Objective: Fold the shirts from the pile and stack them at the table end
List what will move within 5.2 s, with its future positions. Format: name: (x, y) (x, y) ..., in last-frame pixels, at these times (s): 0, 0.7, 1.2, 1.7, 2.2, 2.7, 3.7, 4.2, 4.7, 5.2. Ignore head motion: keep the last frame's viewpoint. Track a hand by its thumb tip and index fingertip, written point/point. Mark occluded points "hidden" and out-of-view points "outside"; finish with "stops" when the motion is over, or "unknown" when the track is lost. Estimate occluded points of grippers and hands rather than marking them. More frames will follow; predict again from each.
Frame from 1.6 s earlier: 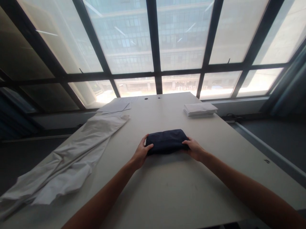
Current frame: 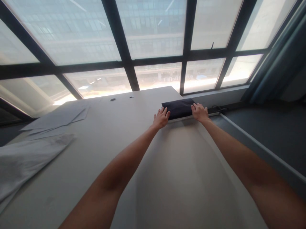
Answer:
white shirt: (24, 162) (24, 162) (24, 162) (24, 162) (24, 162) (24, 162) (4, 190) (27, 177) (91, 162) (94, 158)
left hand: (169, 112)/(168, 108) (117, 146)/(118, 140) (99, 174)/(101, 163) (100, 188)/(106, 171) (102, 187)/(107, 172) (77, 187)/(83, 174) outside (17, 210)/(26, 201) (115, 221)/(119, 194) (22, 204)/(31, 187)
right hand: (192, 106)/(193, 105) (168, 134)/(168, 133) (124, 163)/(128, 156) (100, 196)/(100, 178) (103, 193)/(103, 177) (107, 191)/(105, 179) (108, 189)/(106, 178) (103, 186)/(104, 175) (105, 172)/(106, 172) (92, 212)/(91, 201)

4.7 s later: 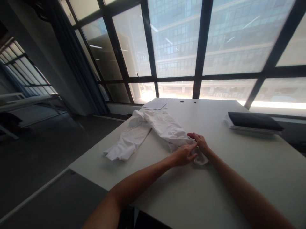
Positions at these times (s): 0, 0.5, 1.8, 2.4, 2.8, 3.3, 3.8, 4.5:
white shirt: (170, 130) (168, 130) (207, 150) (208, 159) (210, 156) (214, 149) (211, 148) (213, 157)
left hand: (198, 156)/(199, 146) (154, 131)/(156, 126) (163, 154)/(164, 157) (157, 154)/(164, 159) (162, 139)/(159, 139) (168, 112)/(166, 111) (180, 139)/(181, 134) (162, 134)/(164, 129)
right hand: (192, 132)/(187, 135) (182, 148)/(180, 144) (257, 167)/(251, 164) (269, 172)/(266, 174) unknown

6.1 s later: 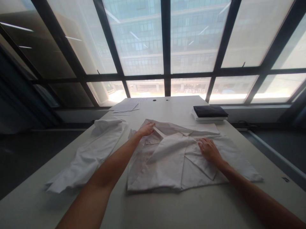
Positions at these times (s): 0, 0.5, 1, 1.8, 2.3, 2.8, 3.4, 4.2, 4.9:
white shirt: (185, 156) (183, 161) (182, 175) (183, 173) (184, 177) (183, 173) (182, 172) (183, 168) (182, 168)
left hand: (153, 130)/(154, 123) (153, 136)/(155, 128) (151, 137)/(156, 130) (166, 135)/(165, 126) (167, 135)/(171, 130) (149, 131)/(144, 131) (158, 132)/(160, 127) (150, 147)/(153, 141) (154, 157)/(155, 148)
right hand: (200, 142)/(199, 140) (203, 138)/(201, 132) (202, 138)/(202, 131) (201, 129)/(204, 125) (211, 133)/(215, 129) (210, 127)/(212, 128) (207, 125)/(208, 122) (193, 130)/(194, 127) (185, 144)/(183, 134)

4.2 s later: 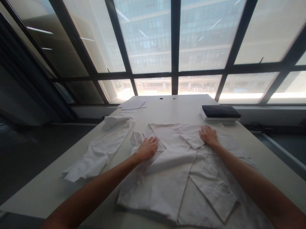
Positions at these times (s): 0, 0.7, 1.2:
left hand: (156, 145)/(159, 139) (160, 156)/(161, 147) (159, 154)/(161, 145)
right hand: (201, 131)/(202, 127) (193, 144)/(190, 134) (195, 138)/(193, 139)

